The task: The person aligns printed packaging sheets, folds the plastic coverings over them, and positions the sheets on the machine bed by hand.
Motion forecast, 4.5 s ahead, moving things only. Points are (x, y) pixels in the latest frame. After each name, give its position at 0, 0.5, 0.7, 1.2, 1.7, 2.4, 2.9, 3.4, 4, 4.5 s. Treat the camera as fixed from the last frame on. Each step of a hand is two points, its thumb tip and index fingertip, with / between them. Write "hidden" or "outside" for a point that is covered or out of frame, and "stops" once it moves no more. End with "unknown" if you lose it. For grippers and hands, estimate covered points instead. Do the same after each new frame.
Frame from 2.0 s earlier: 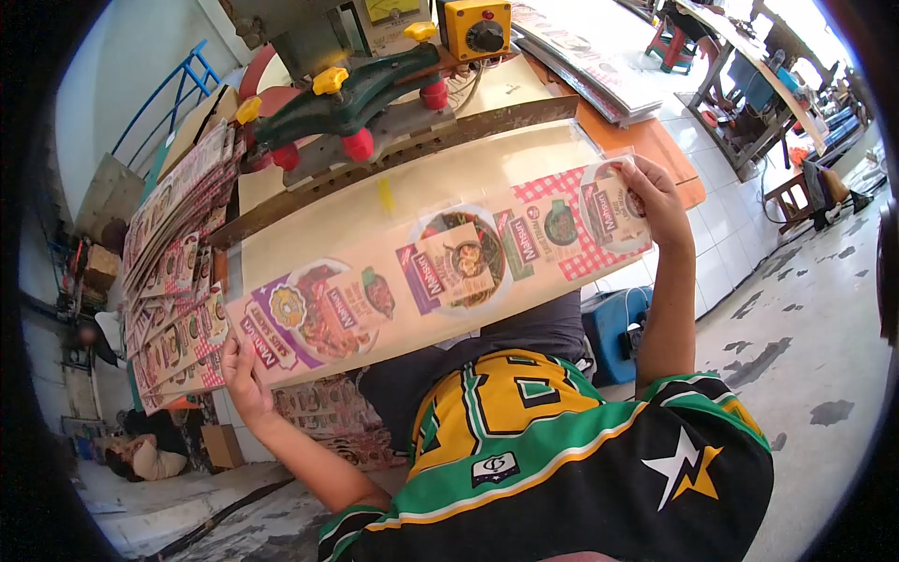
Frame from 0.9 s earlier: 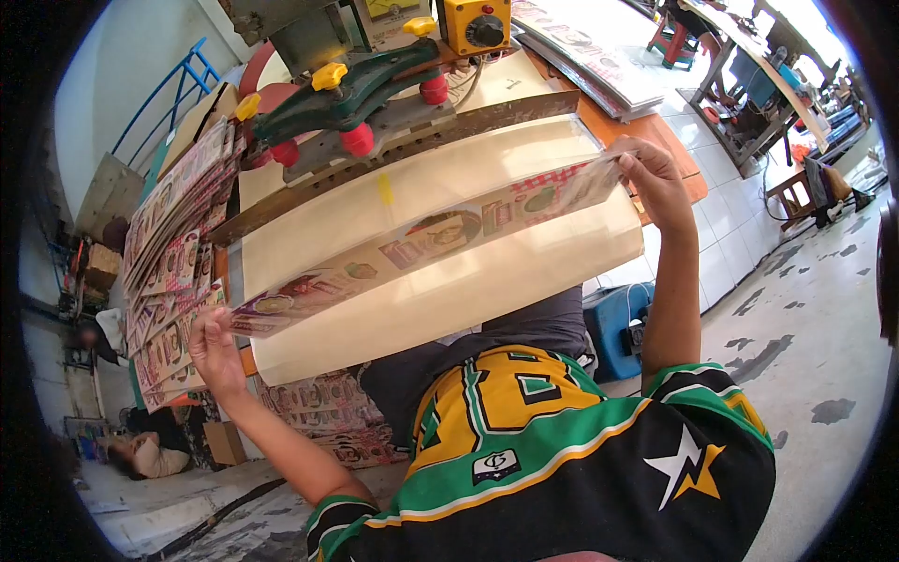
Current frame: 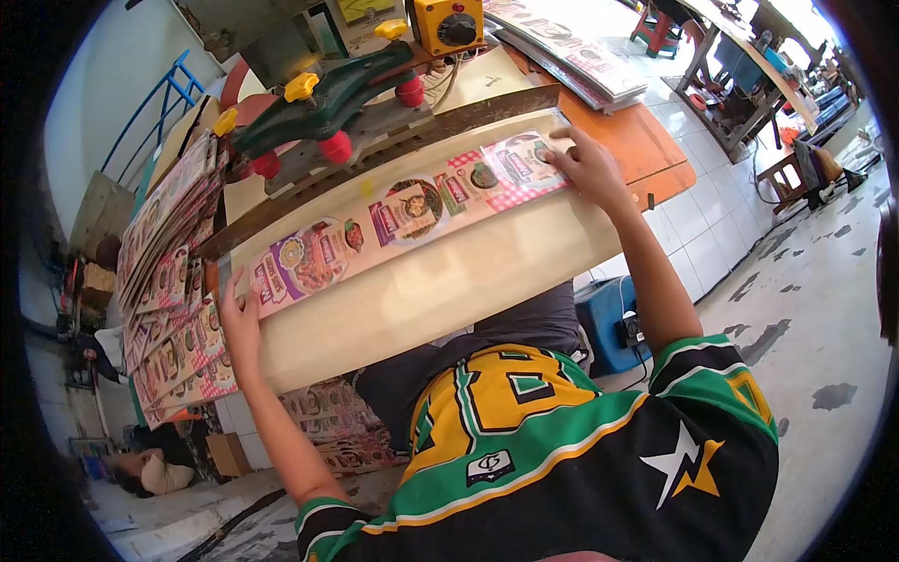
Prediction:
printed packaging sheet in clear plastic sleeve: (396, 219) (387, 198) (386, 198) (389, 198) (387, 199) (381, 204) (376, 205) (377, 206) (385, 201) (384, 199)
left hand: (254, 284)/(244, 273) (249, 264)/(249, 255) (248, 264)/(248, 254) (247, 264)/(248, 251) (246, 267)/(247, 251) (247, 265)/(246, 259) (248, 263)/(247, 255) (250, 262)/(248, 256) (250, 271)/(249, 262) (257, 296)/(253, 282)
right hand: (547, 153)/(555, 153) (534, 136)/(533, 131) (534, 137)/(533, 133) (535, 137)/(534, 132) (533, 136)/(532, 132) (531, 134)/(533, 132) (529, 134)/(529, 130) (530, 133)/(532, 129) (535, 135)/(536, 130) (538, 147)/(532, 138)

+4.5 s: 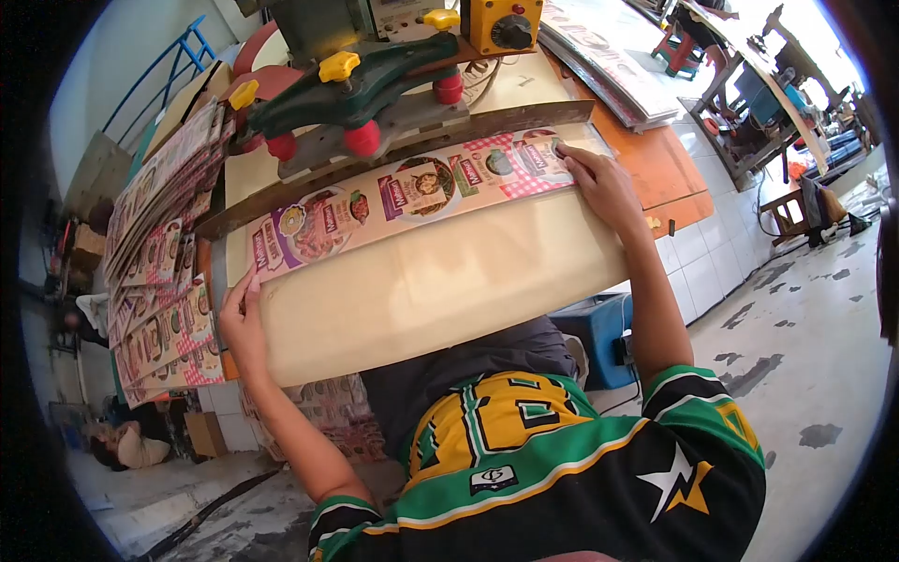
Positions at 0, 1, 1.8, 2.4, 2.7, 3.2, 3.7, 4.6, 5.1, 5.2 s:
left hand: (252, 284)/(249, 267) (253, 282)/(251, 266) (253, 281)/(251, 266) (252, 283)/(250, 266) (252, 284)/(250, 265) (252, 269)/(246, 252) (250, 247)/(252, 227) stops

